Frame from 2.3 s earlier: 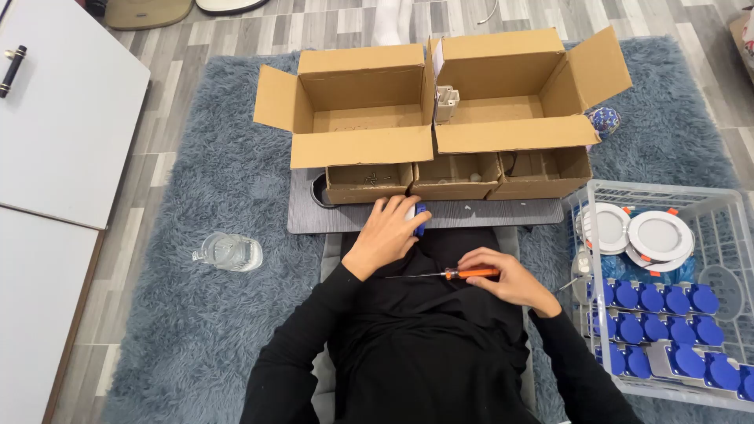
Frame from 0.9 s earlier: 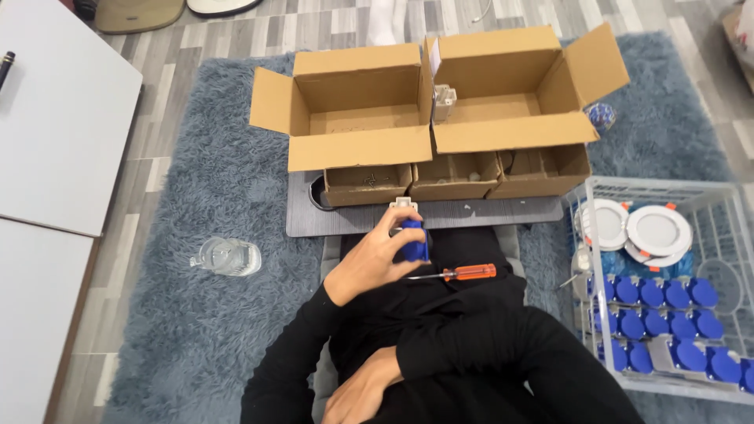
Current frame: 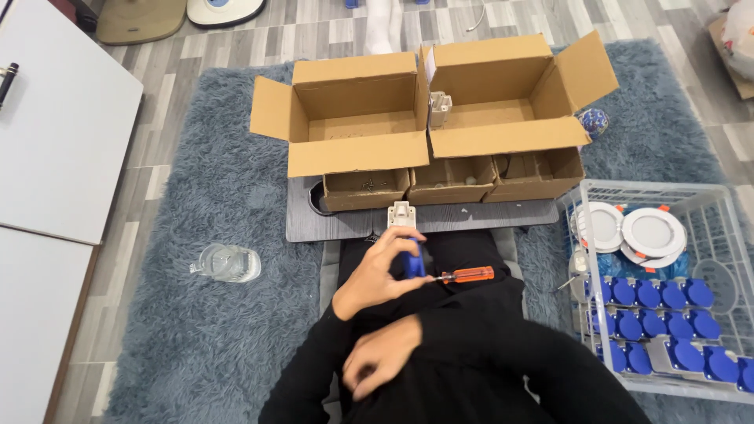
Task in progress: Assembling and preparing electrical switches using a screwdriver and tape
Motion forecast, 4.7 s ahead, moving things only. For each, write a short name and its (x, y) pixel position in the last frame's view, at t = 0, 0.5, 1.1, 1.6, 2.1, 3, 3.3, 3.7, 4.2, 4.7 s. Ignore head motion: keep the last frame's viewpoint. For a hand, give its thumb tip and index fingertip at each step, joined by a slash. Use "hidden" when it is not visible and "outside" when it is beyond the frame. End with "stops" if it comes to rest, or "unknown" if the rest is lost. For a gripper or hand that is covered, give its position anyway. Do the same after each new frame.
blue socket with flip lid: (413, 258) (407, 263) (383, 250) (384, 253) (374, 246) (372, 252) stops
black ring gasket: hidden (422, 256) (505, 212) (518, 167) stops
left hand: (426, 281)/(416, 259) (424, 280)/(406, 258) (402, 266)/(378, 247) (391, 259)/(378, 240) (358, 241)/(374, 230) (375, 241)/(381, 245) (384, 244)/(379, 247) stops
right hand: (360, 394)/(367, 391) (426, 250)/(416, 240) (500, 198)/(489, 195) (542, 159)/(539, 145) (446, 283)/(445, 270) (464, 288)/(460, 275) stops

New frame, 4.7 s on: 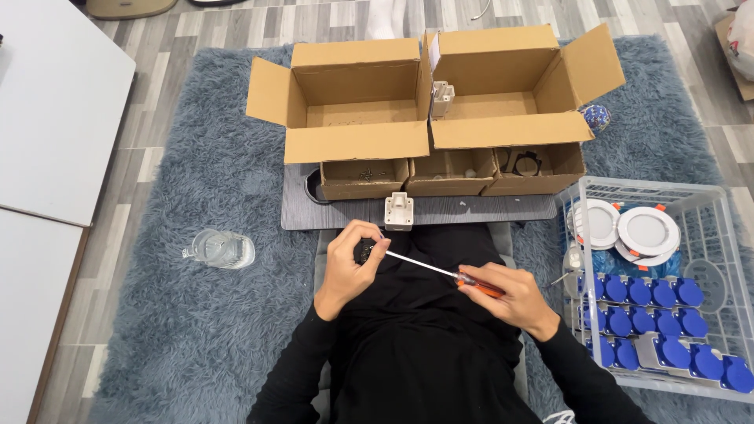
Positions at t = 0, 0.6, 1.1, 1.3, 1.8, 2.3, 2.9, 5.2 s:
orange-handled screwdriver: (459, 277) (453, 283) (451, 285) (451, 286) (452, 286) (449, 289) (443, 288) (436, 274)
left hand: (389, 238)/(380, 245) (383, 232)/(379, 247) (385, 228)/(380, 243) (385, 226)/(379, 241) (385, 231)/(378, 242) (390, 231)/(383, 243) (380, 223)/(373, 238) (397, 250)/(391, 257)
right hand: (465, 286)/(462, 271) (458, 295)/(453, 280) (454, 296)/(446, 285) (455, 297)/(446, 284) (453, 295)/(452, 276) (451, 300)/(446, 287) (446, 294)/(437, 289) unknown

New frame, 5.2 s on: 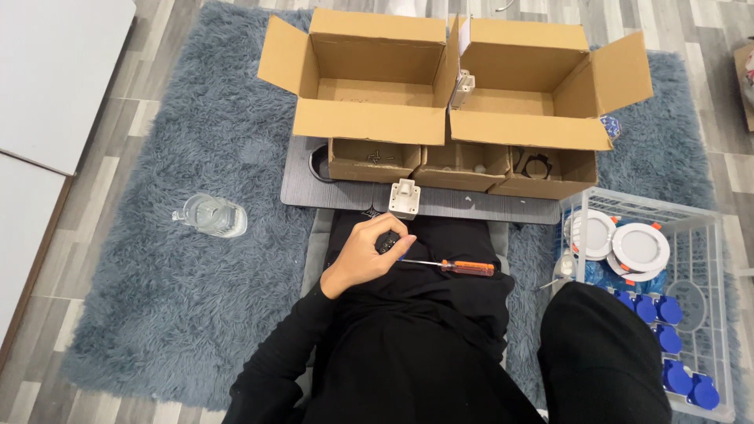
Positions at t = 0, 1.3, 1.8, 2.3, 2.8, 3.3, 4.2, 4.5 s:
blue socket with flip lid: (388, 243) (392, 245) (391, 246) (395, 245) (399, 236) (409, 248) (419, 252) (414, 257)
left hand: (410, 238)/(403, 244) (415, 242)/(407, 248) (414, 242)/(407, 248) (415, 253)/(410, 242) (416, 253)/(413, 225) (408, 226)/(428, 233) (401, 226)/(429, 255) (400, 223)/(427, 245)

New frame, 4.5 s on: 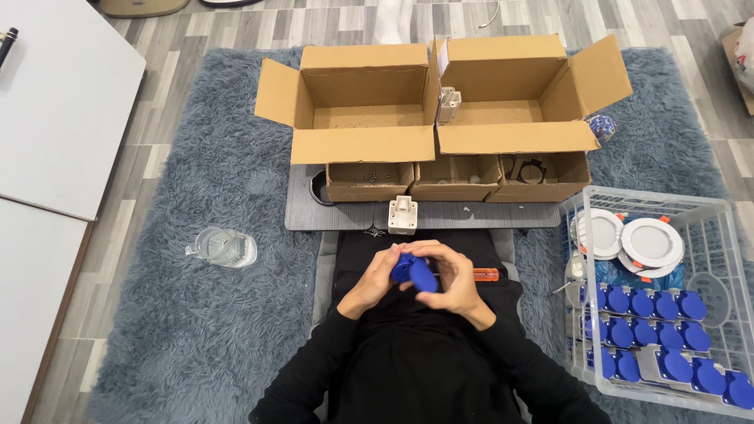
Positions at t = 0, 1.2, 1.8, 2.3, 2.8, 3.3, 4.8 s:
blue socket with flip lid: (413, 272) (415, 267) (413, 249) (404, 168) (363, 111) (355, 127) (355, 127)
white square socket housing: (403, 216) (403, 216) (403, 216) (403, 216) (403, 216) (403, 216) (412, 228)
left hand: (396, 241)/(424, 260) (403, 250)/(430, 253) (425, 265)/(423, 237) (418, 182)/(408, 153) (375, 128)/(370, 118) (388, 229)/(377, 210) (426, 246)/(411, 207)
right hand: (411, 300)/(412, 256) (400, 281)/(415, 247) (425, 260)/(426, 230) (457, 241)/(450, 228) (465, 231)/(470, 214) (458, 235)/(466, 211) (457, 225)/(453, 225)

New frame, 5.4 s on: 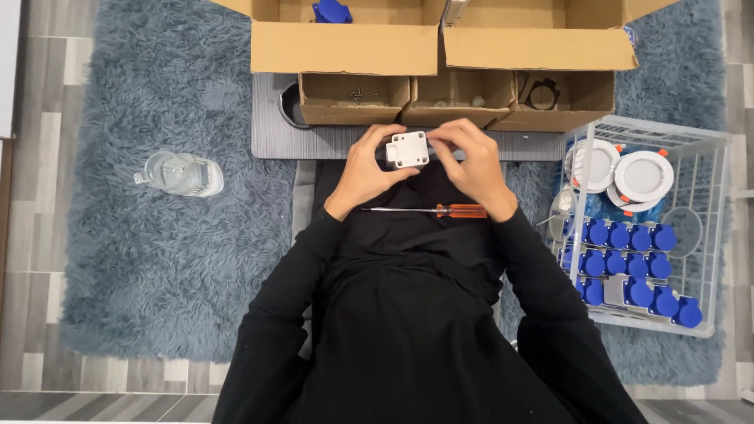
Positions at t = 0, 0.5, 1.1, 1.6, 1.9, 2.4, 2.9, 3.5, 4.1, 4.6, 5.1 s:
right hand: (434, 139)/(429, 137) (407, 143)/(403, 140) (408, 143)/(400, 142) (409, 142)/(402, 141) stops

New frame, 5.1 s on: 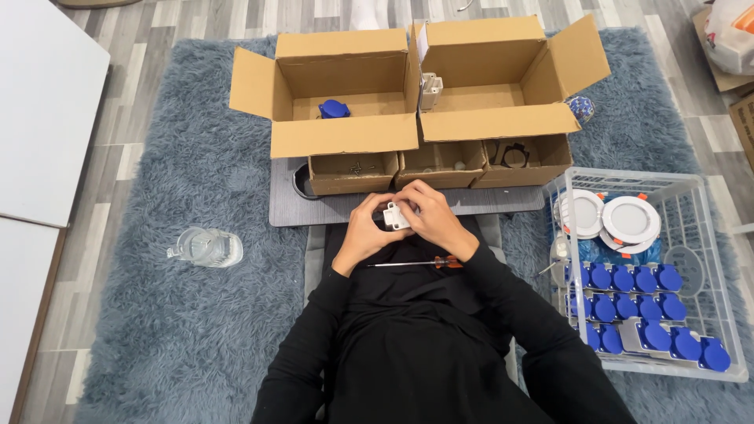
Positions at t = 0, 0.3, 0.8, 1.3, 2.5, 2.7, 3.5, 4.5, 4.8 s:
right hand: (403, 202)/(396, 202) (403, 202)/(396, 202) (419, 217)/(415, 215) (418, 216)/(413, 213) (417, 219)/(415, 218) (418, 221)/(415, 220) (422, 218)/(420, 218) (428, 208)/(424, 203) (422, 210)/(418, 202)

